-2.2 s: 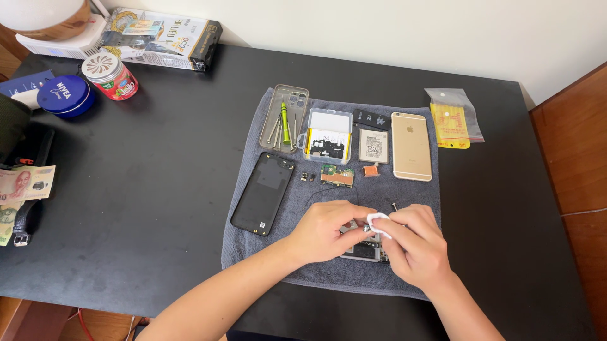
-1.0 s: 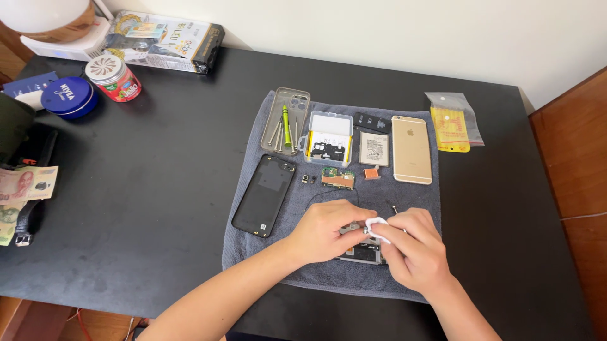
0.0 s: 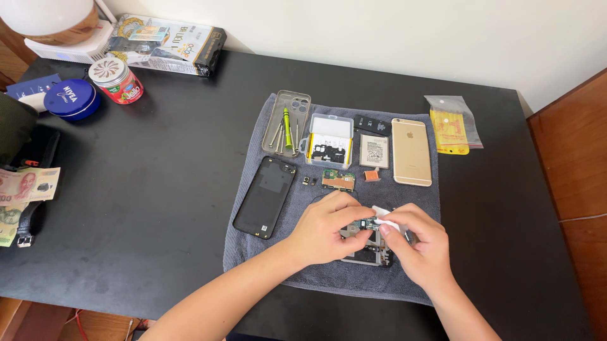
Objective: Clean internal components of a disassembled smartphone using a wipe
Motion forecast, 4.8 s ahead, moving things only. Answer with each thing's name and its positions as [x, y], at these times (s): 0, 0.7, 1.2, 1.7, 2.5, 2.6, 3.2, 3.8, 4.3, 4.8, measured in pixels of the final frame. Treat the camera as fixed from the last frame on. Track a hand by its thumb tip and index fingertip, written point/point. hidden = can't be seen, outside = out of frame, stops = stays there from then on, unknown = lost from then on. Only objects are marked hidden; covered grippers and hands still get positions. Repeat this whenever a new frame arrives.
white cleaning wipe: [385, 219] [395, 210] [383, 217] [378, 223] [386, 220] [382, 222] [386, 221] [386, 222] [378, 226] [378, 227]
right hand: [383, 226]/[379, 221] [398, 218]/[393, 214] [393, 225]/[381, 221] [389, 229]/[377, 225] [394, 228]/[383, 223] [389, 234]/[381, 225] [397, 230]/[384, 224] [395, 230]/[384, 224] [390, 232]/[377, 228] [391, 233]/[377, 229]

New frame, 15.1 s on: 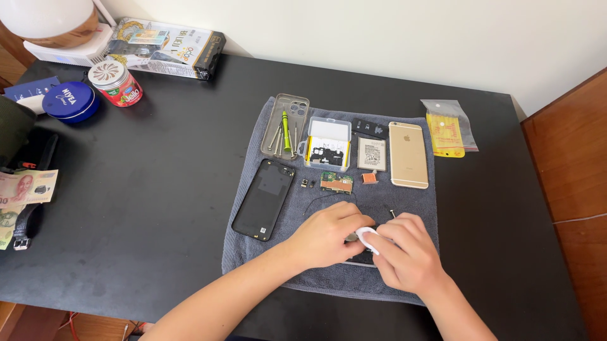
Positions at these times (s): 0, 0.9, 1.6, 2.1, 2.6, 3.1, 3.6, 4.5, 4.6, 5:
white cleaning wipe: [367, 237] [394, 197] [377, 204] stops
small blue-green circuit board: hidden [345, 193] [350, 200] [362, 218] [367, 216] [368, 217] [371, 217] [368, 216] [368, 216] [376, 220]
left hand: [362, 238]/[372, 226] [345, 199]/[348, 185] [351, 206]/[352, 192] [363, 221]/[364, 211] [360, 213]/[362, 212] [361, 217]/[358, 224] [360, 217]/[360, 220] [364, 224]/[362, 204] [364, 224]/[363, 203] [365, 226]/[365, 216]
right hand: [379, 243]/[365, 235] [405, 206]/[393, 202] [400, 208]/[391, 190] [377, 221]/[374, 222] [382, 219]/[378, 222] [384, 217]/[380, 221] [384, 220]/[382, 226] [380, 225]/[378, 229] [379, 226]/[377, 229] [391, 218]/[387, 222]

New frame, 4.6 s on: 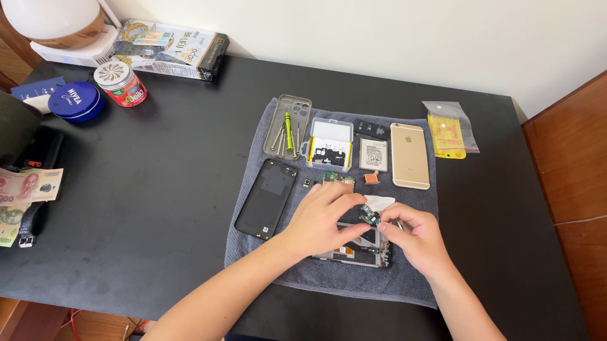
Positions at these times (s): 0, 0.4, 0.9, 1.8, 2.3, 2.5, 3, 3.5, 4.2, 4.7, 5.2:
small blue-green circuit board: [370, 216] [378, 219] [377, 229] [373, 230] [374, 229] [373, 229] [374, 231] [374, 234] [374, 237] [368, 235] [374, 241]
left hand: [366, 224]/[365, 202] [367, 225]/[367, 215] [372, 236]/[374, 221] [373, 242]/[375, 215] [372, 243]/[375, 213] [372, 243]/[376, 214] [372, 245]/[375, 215] [375, 249]/[378, 216] [374, 253]/[380, 220] [363, 240]/[373, 220] [366, 236]/[378, 235]
right hand: [380, 226]/[378, 229] [392, 218]/[389, 222] [387, 220]/[384, 226] [383, 230]/[379, 231] [382, 234]/[379, 233] [382, 232]/[379, 233] [381, 234]/[375, 235] [390, 231]/[381, 234] [382, 229]/[373, 230] [375, 233]/[372, 231] [374, 245]/[364, 234]

